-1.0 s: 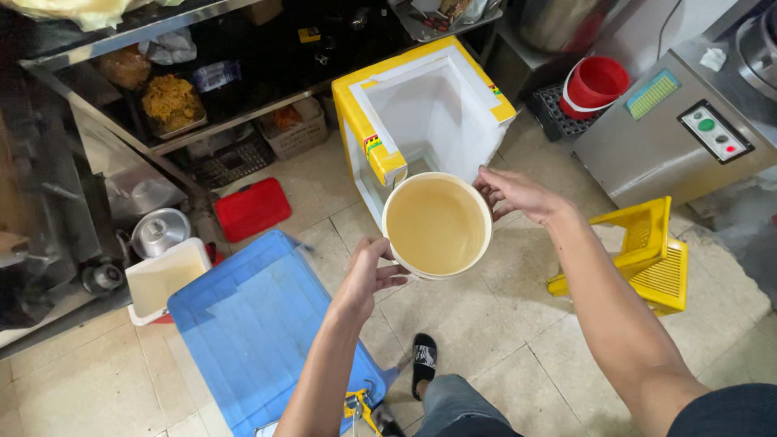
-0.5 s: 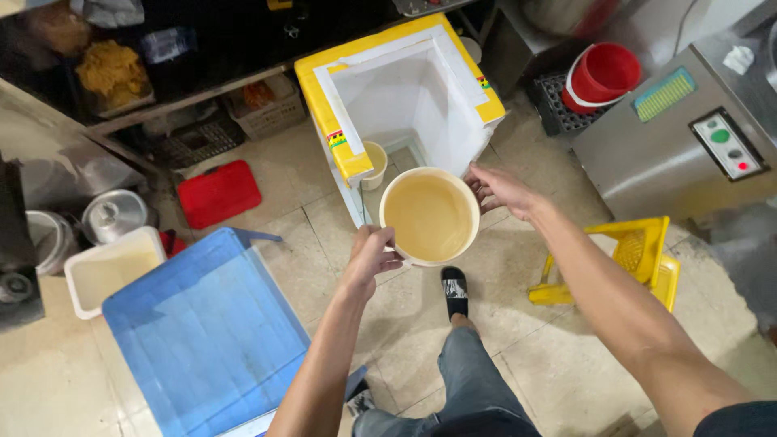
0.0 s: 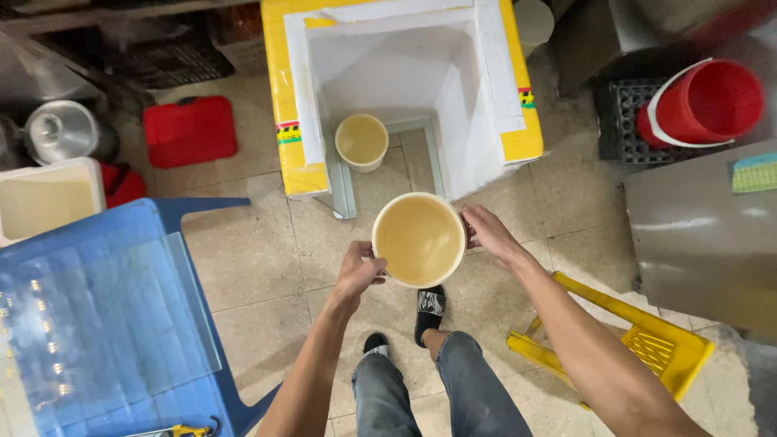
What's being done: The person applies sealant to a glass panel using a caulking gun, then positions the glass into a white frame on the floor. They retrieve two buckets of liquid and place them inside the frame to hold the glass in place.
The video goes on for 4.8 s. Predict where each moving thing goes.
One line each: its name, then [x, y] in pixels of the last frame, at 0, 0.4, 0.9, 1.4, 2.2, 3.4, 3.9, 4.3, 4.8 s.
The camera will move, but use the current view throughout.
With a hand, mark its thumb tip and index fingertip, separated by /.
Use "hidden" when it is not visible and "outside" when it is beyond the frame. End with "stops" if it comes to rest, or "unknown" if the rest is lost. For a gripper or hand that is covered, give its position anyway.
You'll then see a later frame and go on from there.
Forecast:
cream plastic bucket of liquid: [418, 240] [418, 202] [422, 176] [422, 171] [425, 172] [413, 179] stops
left hand: [384, 262]/[374, 248] [398, 216]/[389, 210] [403, 194]/[399, 187] [407, 190]/[404, 183] [414, 193]/[414, 190] [357, 197]/[365, 202] [264, 312]/[266, 305] [247, 359]/[241, 348] [242, 338]/[240, 318]
right hand: [466, 209]/[458, 219] [453, 175]/[447, 186] [447, 142]/[443, 153] [443, 139]/[446, 142] [438, 134]/[442, 142] [358, 246]/[358, 238] [220, 285]/[217, 285] [196, 297]/[198, 294] [195, 298]/[197, 294]

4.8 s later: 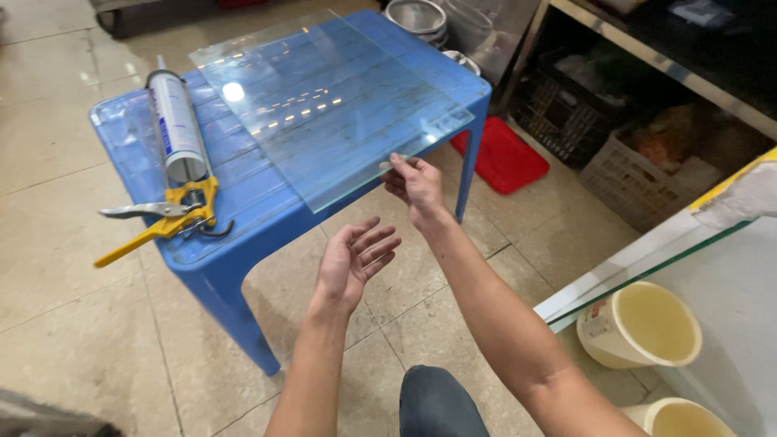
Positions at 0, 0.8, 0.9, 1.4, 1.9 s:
left hand: [357, 227]/[377, 221] outside/[754, 94] unknown
right hand: [394, 155]/[394, 160] outside unknown

